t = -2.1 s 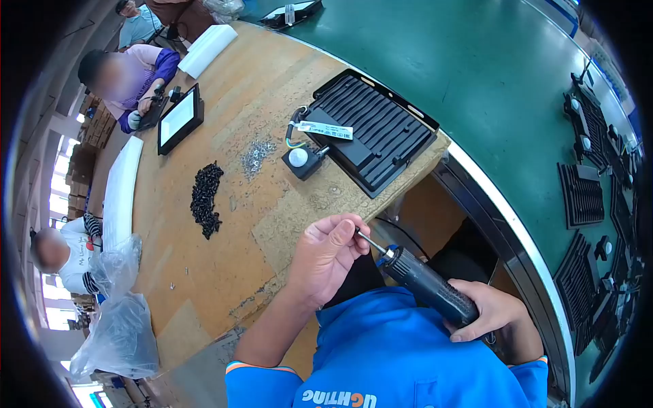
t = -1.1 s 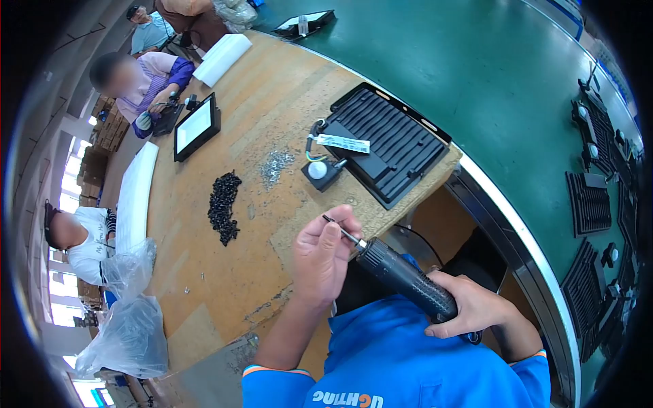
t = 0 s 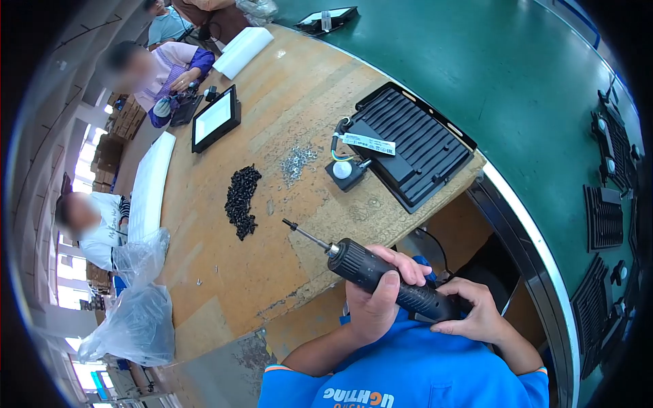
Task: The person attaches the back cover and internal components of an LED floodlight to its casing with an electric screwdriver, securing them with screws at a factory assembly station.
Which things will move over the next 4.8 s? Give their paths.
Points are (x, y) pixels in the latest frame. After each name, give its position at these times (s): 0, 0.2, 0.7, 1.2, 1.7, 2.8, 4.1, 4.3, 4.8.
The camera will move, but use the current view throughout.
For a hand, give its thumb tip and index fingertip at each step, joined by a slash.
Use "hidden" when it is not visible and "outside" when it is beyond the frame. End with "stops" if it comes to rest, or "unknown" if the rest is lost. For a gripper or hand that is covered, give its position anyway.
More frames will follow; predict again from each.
black electric screwdriver: (390, 282) (389, 281) (397, 286) (451, 270) (469, 274) (481, 253) (486, 249) (485, 250) (491, 255)
small black screw: (289, 223) (291, 225) (296, 232) (406, 205) (420, 206) (435, 187) (432, 191) (438, 197) (441, 199)
left hand: (395, 276)/(392, 257) (392, 275)/(390, 252) (397, 280)/(395, 258) (357, 255)/(360, 247) (309, 176)/(305, 171) (435, 177)/(434, 178) (409, 207)/(428, 179) (408, 210)/(422, 182) (404, 202)/(423, 179)
right hand: (430, 335)/(438, 299) (431, 333)/(441, 298) (434, 332)/(438, 293) (454, 330)/(451, 289) (471, 328)/(471, 293) (489, 299)/(488, 269) (494, 294)/(496, 270) (491, 296)/(496, 273) (495, 302)/(499, 271)

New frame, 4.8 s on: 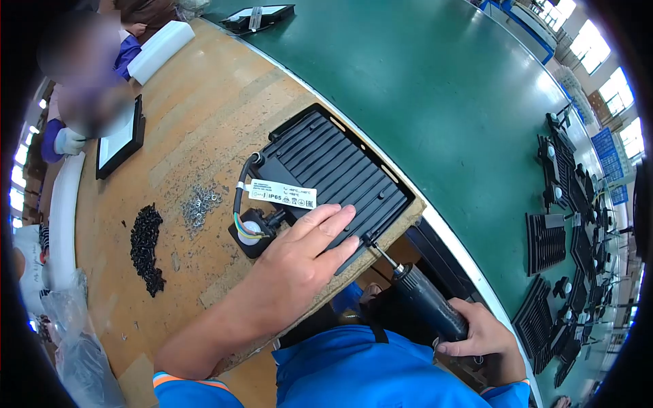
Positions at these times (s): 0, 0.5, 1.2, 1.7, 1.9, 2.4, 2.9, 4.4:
black electric screwdriver: (430, 302) (429, 305) (428, 305) (432, 303) (455, 309) (500, 279) (477, 274) (450, 292)
black finned LED floodlight with sensor and cable: (334, 182) (334, 182) (334, 182) (334, 182) (334, 182) (334, 182) (333, 188) (241, 93)
left hand: (330, 268)/(354, 242) (333, 263)/(352, 240) (327, 267)/(355, 241) (328, 265)/(356, 242) (335, 268)/(358, 237) (255, 170)/(267, 100) (269, 151)/(270, 147) (179, 42)/(184, 31)
right hand: (438, 351)/(438, 315) (438, 355)/(438, 325) (441, 351)/(430, 336) (442, 355)/(446, 315) (458, 360)/(456, 323) (493, 330)/(487, 292) (468, 336)/(459, 292) (446, 352)/(443, 316)

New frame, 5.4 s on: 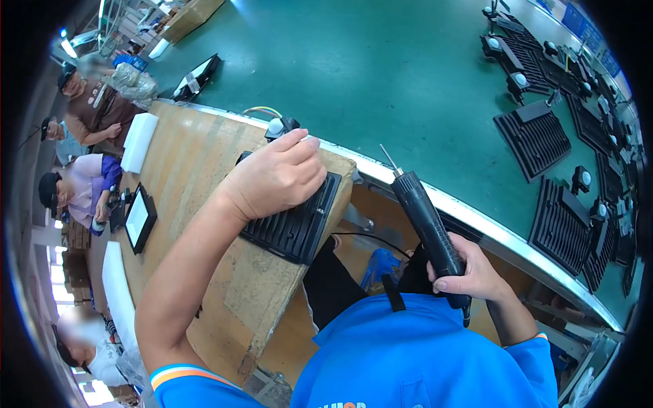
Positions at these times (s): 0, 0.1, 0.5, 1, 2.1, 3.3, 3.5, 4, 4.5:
black electric screwdriver: (428, 226) (423, 230) (351, 286) (349, 293) (397, 260) (388, 251) (390, 253) (400, 236) (426, 248)
black finned LED floodlight with sensor and cable: (286, 207) (272, 197) stops
small dark metal screw: hidden hidden hidden hidden (315, 215) (300, 205) (300, 206) (291, 205) hidden
left hand: (307, 182)/(316, 171) (306, 186)/(314, 175) (314, 254)/(322, 265) (320, 279)/(323, 267) (279, 164)/(246, 148) (267, 156)/(238, 141) unknown
right hand: (434, 287)/(430, 255) (430, 293)/(424, 255) (388, 325)/(381, 279) (390, 324)/(383, 276) (425, 310)/(412, 273) (417, 298)/(404, 269) (418, 301)/(402, 270) (419, 296)/(410, 259) (444, 308)/(430, 271)

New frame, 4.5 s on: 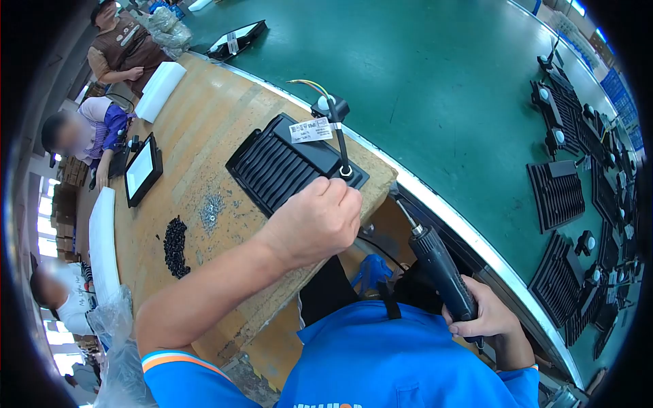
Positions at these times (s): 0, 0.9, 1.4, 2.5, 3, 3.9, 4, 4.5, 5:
black electric screwdriver: (444, 273) (416, 277) (426, 262) (426, 275) (413, 276) (371, 298) (362, 299) (361, 298) (384, 282)
small black screw: hidden hidden hidden hidden hidden (245, 249) (257, 249) (271, 250) (318, 212)
left hand: (340, 215)/(337, 215) (264, 248)/(255, 242) (193, 268)/(190, 261) (193, 265)/(187, 257) (173, 258)/(170, 253) (235, 251)/(245, 247) (247, 251)/(258, 248) (261, 258)/(270, 248) (180, 292)/(178, 289)
right hand: (449, 333)/(441, 295) (426, 334)/(420, 298) (426, 325)/(425, 281) (422, 338)/(426, 286) (408, 337)/(416, 285) (395, 352)/(382, 307) (387, 354)/(372, 309) (382, 351)/(372, 303) (397, 342)/(389, 295)

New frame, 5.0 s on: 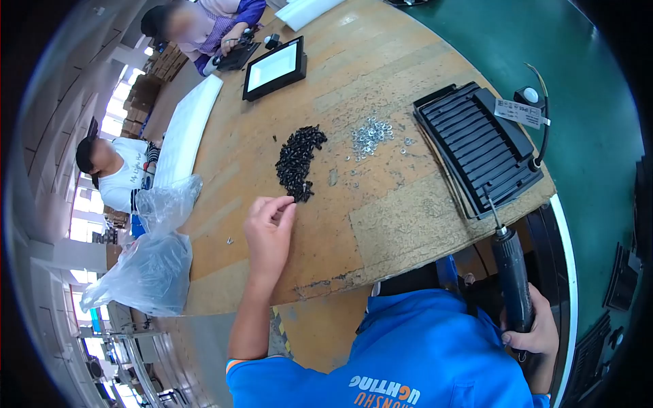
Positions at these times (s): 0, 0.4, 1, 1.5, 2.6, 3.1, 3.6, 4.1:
black electric screwdriver: (514, 282) (515, 289) (528, 290) (524, 296) (520, 279) (515, 282) (516, 282) (521, 280)
small black screw: (487, 191) (494, 196) (515, 200) (511, 215) (497, 201) (491, 199) (497, 198) (510, 197)
left hand: (291, 207)/(290, 202) (305, 189)/(302, 181) (252, 217)/(246, 212) (351, 177)/(348, 169) (493, 177)/(493, 175) (511, 187)/(509, 184) (513, 191)/(511, 188) (512, 156)/(531, 135)
right hand: (502, 341)/(507, 295) (498, 346)/(507, 301) (510, 344)/(518, 299) (511, 349)/(517, 315) (509, 332)/(516, 296) (506, 335)/(510, 295) stops

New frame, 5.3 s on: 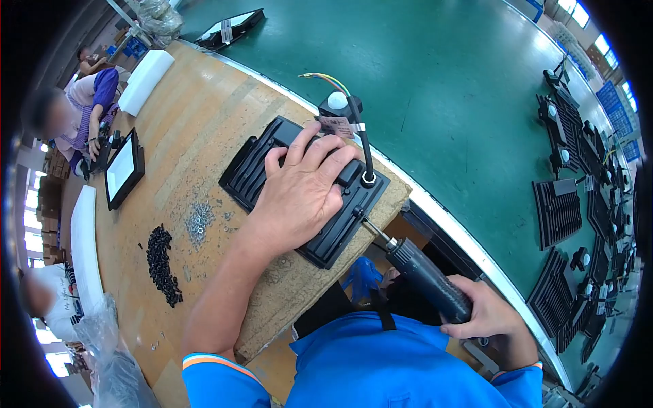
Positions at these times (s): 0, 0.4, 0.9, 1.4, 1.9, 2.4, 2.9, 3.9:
black electric screwdriver: (431, 280) (438, 278) (441, 268) (442, 263) (450, 260) (452, 261) (448, 263) (429, 258)
small black screw: (363, 218) (365, 221) (359, 211) (357, 208) (345, 203) (345, 203) (345, 203) (336, 202)
left hand: (329, 191)/(348, 154) (332, 190)/(350, 154) (327, 187)/(345, 149) (322, 185)/(341, 145) (443, 297)/(461, 223) (443, 249)/(434, 253) (441, 248)/(433, 254) (276, 132)/(263, 117)
right hand: (443, 334)/(436, 289) (456, 330)/(445, 286) (468, 318)/(453, 295) (478, 312)/(447, 288) (471, 308)/(448, 289) (491, 307)/(490, 289) (493, 311)/(494, 294) (463, 309)/(450, 285)

